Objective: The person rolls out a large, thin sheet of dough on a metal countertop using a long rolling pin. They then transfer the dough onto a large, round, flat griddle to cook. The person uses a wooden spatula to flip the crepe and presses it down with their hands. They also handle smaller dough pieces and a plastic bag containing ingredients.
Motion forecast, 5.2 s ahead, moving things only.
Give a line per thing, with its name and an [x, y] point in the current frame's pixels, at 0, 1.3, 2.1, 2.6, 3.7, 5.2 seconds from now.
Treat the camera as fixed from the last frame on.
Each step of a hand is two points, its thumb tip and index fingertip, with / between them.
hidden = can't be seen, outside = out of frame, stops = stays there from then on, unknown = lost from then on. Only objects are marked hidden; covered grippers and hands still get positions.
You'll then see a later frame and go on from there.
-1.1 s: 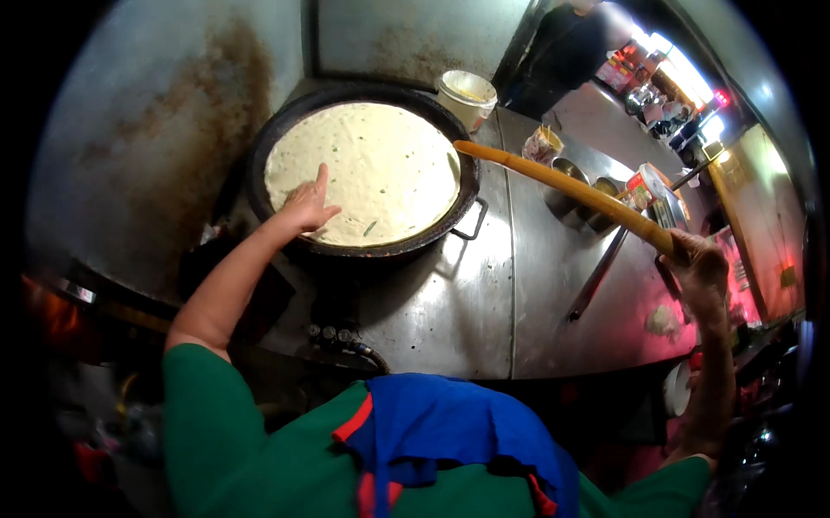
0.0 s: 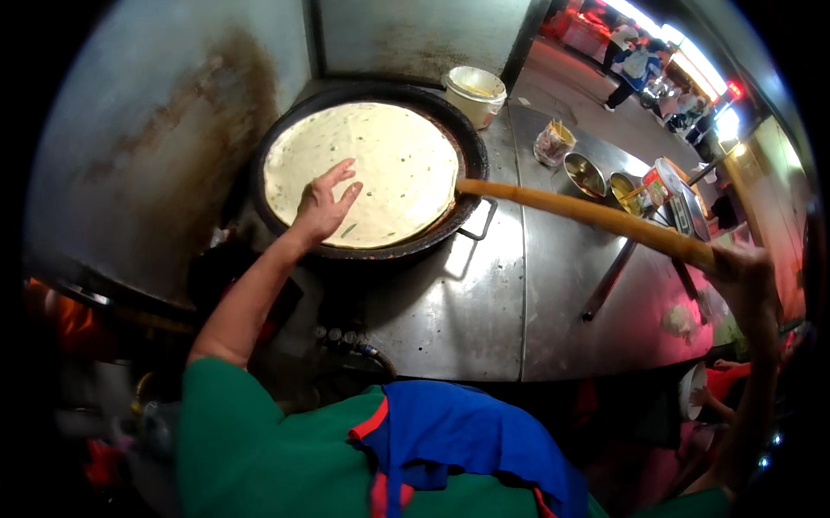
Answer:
large round scallion flatbread: [362, 172] [337, 178] [372, 152] [358, 175] [379, 175] [339, 183]
long light wooden spatula: [594, 215] [451, 197] [455, 197] [514, 292] [620, 279] [620, 279]
left hand: [355, 187]/[346, 164] [455, 284]/[456, 269] [472, 237]/[486, 236] [455, 314]/[463, 311] [399, 172]/[402, 170] [391, 241]/[397, 200]
right hand: [707, 271]/[705, 245] [473, 242]/[486, 242] [482, 250]/[503, 250] [594, 367]/[602, 356] [569, 366]/[583, 359] [383, 159]/[393, 141]

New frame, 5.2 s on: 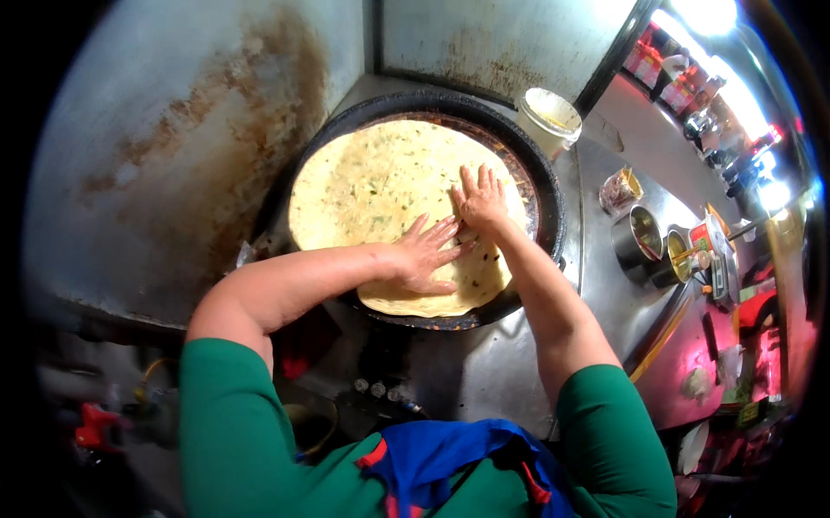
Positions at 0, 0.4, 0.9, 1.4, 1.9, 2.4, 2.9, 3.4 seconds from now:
large round scallion flatbread: [402, 211] [420, 210] [451, 213] [445, 206] [439, 205] [446, 203] [437, 211] [437, 211]
left hand: [454, 290]/[464, 241] [476, 267]/[485, 222] [504, 227]/[508, 194] [518, 215]/[520, 193] [519, 213]/[518, 179] [526, 195]/[519, 165] [534, 163]/[530, 142] [617, 271]/[598, 270]
right hand: [452, 188]/[465, 166] [497, 166]/[505, 146] [632, 392]/[632, 387] [575, 483]/[574, 484] [561, 485]/[563, 486] [553, 503]/[555, 504] [543, 503]/[544, 504] [537, 500]/[534, 503]

